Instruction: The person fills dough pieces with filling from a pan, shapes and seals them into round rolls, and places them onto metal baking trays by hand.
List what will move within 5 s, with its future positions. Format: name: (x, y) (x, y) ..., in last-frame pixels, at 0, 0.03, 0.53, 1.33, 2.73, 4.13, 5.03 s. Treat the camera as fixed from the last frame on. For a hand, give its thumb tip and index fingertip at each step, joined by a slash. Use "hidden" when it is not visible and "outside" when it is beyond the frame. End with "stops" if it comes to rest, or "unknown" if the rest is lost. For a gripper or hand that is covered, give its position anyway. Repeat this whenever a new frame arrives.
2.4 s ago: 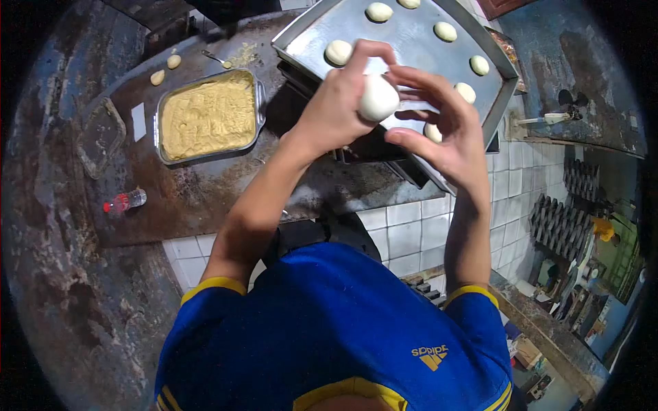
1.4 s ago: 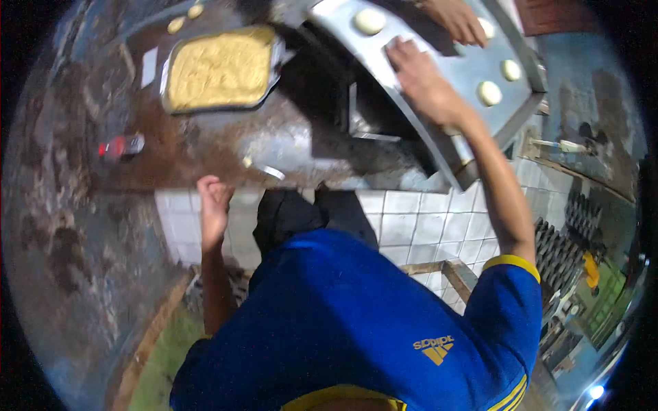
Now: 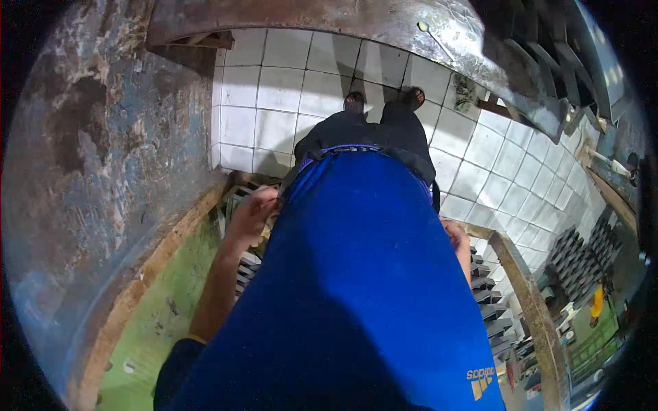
left hand: (277, 201)/(283, 200) (276, 200)/(282, 199) (278, 190)/(283, 193) (293, 177)/(294, 184) (290, 161)/(288, 170) (574, 49)/(573, 33) unknown
right hand: (436, 232)/(434, 225) (437, 232)/(433, 227) (439, 232)/(435, 235) (423, 220)/(421, 214) (422, 220)/(420, 214) (568, 32)/(574, 36) unknown

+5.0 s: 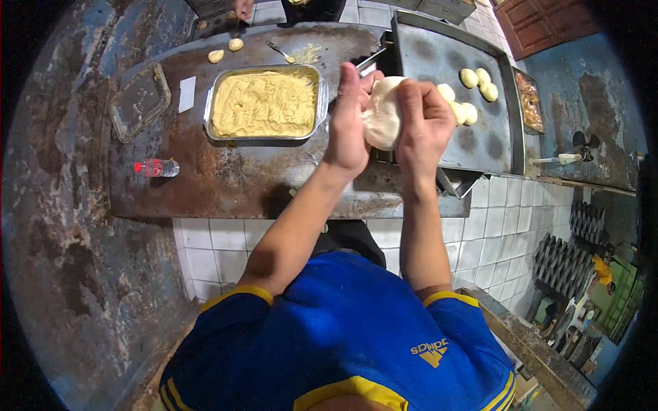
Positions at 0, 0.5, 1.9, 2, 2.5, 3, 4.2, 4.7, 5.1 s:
pale dough ball: (385, 113) (258, 134) (190, 164) (194, 159) (205, 143) (235, 155) (247, 114) (444, 122) (452, 131)
small metal spoon: (311, 202) (311, 202) (256, 131) (255, 131) (216, 140) (313, 202) stops
left hand: (344, 71)/(392, 95) (280, 131)/(271, 99) (206, 165)/(200, 159) (209, 160)/(203, 155) (220, 147)/(212, 136) (250, 167)/(247, 155) (256, 107)/(250, 94) (480, 144)/(470, 94) (463, 140)/(455, 102)
right hand: (400, 87)/(395, 92) (234, 104)/(240, 108) (261, 131)/(262, 130) (261, 129)/(263, 127) (240, 150)/(225, 140) (258, 184)/(267, 152) (267, 123)/(266, 106) (447, 142)/(436, 120) (467, 156)/(465, 130)

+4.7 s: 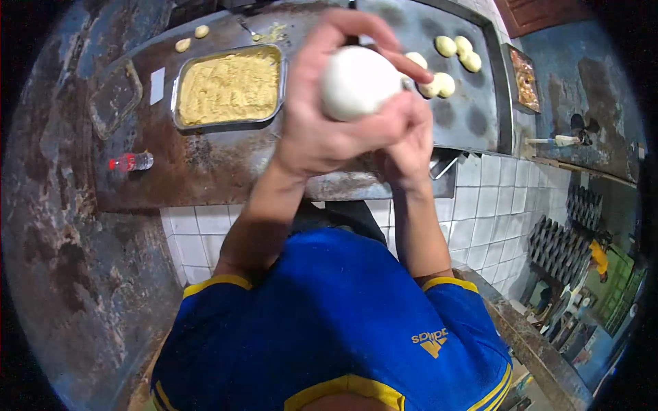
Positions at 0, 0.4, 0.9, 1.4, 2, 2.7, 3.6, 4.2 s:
pale dough ball: (360, 84) (406, 99) (395, 107) stops
pale dough ball: (443, 85) (443, 85) (443, 85) (443, 85) (454, 121) (240, 93) (184, 153) (175, 157)
small metal spoon: (280, 184) (280, 184) (280, 184) (280, 184) (280, 184) (280, 184) (279, 185) (235, 103)
left hand: (418, 109)/(396, 42) (424, 110)/(409, 65) (400, 131)/(384, 72) (407, 109)/(397, 78) (434, 89)/(429, 86) (199, 59)/(242, 71) (196, 161)/(184, 144) (182, 159)/(176, 150)
right hand: (377, 111)/(366, 85) (426, 129)/(425, 97) (400, 118)/(391, 97) (416, 96)/(409, 69) (462, 127)/(449, 112) (243, 64)/(247, 65) (285, 185)/(289, 173) (244, 107)/(240, 102)

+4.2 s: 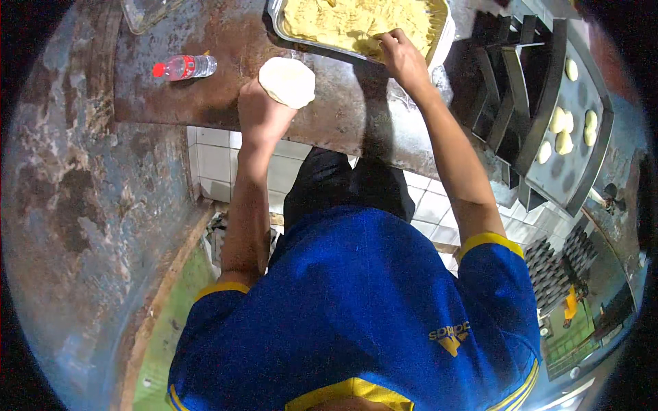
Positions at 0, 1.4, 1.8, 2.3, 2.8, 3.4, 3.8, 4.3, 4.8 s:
pale dough ball: (287, 82) (344, 73) (378, 99) (377, 92) (382, 95) (527, 156) (598, 241) (593, 210) (579, 192)
small metal spoon: (378, 38) (391, 127) (386, 137) stops
left hand: (298, 88)/(290, 72) (371, 90)/(358, 69) (384, 127)/(386, 88) (381, 89)/(396, 72) (401, 98)/(402, 77) (544, 161)/(535, 107) (595, 265)/(618, 236) (583, 208)/(607, 197) (573, 196)/(589, 178)
right hand: (385, 47)/(382, 39) (391, 126)/(397, 118) (374, 131)/(387, 75) (373, 127)/(403, 37) (408, 121)/(418, 65) (522, 156)/(518, 121) (588, 230)/(596, 194) (582, 229)/(595, 212) (575, 194)/(582, 185)

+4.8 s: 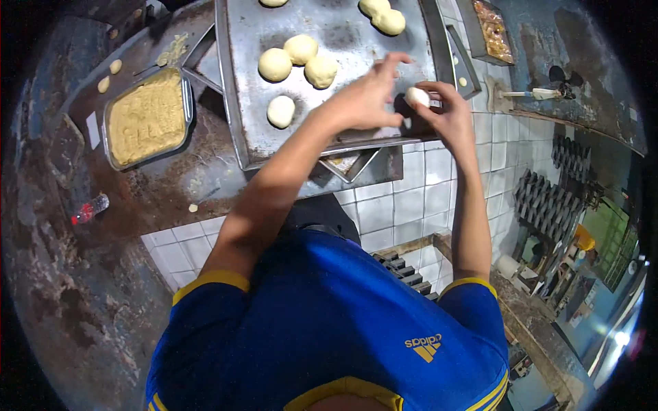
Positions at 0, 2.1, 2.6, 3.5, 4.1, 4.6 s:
pale dough ball: (321, 71) (72, 226) (105, 209) (113, 204) (106, 200) (103, 193)
small metal spoon: (210, 193) (210, 193) (210, 193) (191, 132) (189, 135) (103, 190)
left hand: (398, 112)/(404, 67) (50, 210)/(64, 208) (123, 214)/(103, 190) (118, 207)/(110, 202) (116, 202)/(108, 193) (110, 195)/(101, 185)
right hand: (414, 105)/(418, 85) (61, 200)/(66, 195) (87, 201)/(102, 184) (197, 127)/(192, 120) (190, 133)/(194, 128) (120, 198)/(105, 196)

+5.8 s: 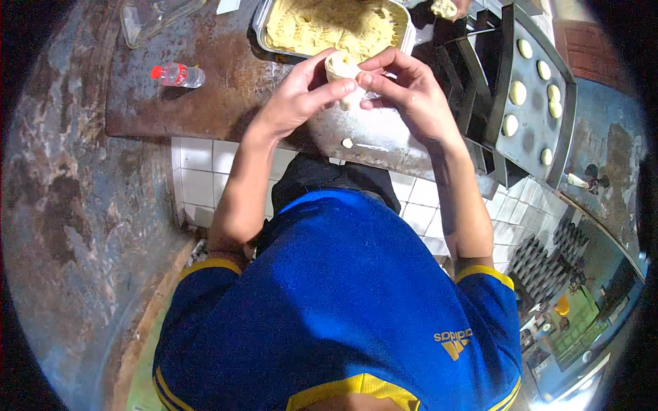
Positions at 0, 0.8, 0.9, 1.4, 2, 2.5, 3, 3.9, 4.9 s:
pale dough ball: (344, 77) (361, 70) (368, 74) (441, 90) (560, 152) (582, 169) (549, 151) (532, 142) (532, 142)
pale dough ball: (517, 92) (517, 92) (517, 92) (517, 92) (517, 92) (517, 92) (517, 92) (517, 93) (478, 82)
left hand: (355, 93)/(360, 69) (347, 61)/(355, 53) (359, 64)/(367, 57) (443, 78)/(441, 74) (583, 182)/(587, 160) (592, 193)/(601, 156) (548, 158)/(558, 139) (532, 141)/(530, 123) (457, 25)/(486, 53)
right hand: (364, 78)/(359, 67) (355, 80)/(368, 52) (372, 69)/(378, 52) (444, 106)/(453, 69) (560, 154)/(567, 133) (574, 187)/(577, 170) (549, 161)/(555, 146) (526, 114)/(525, 95) (506, 54)/(492, 59)

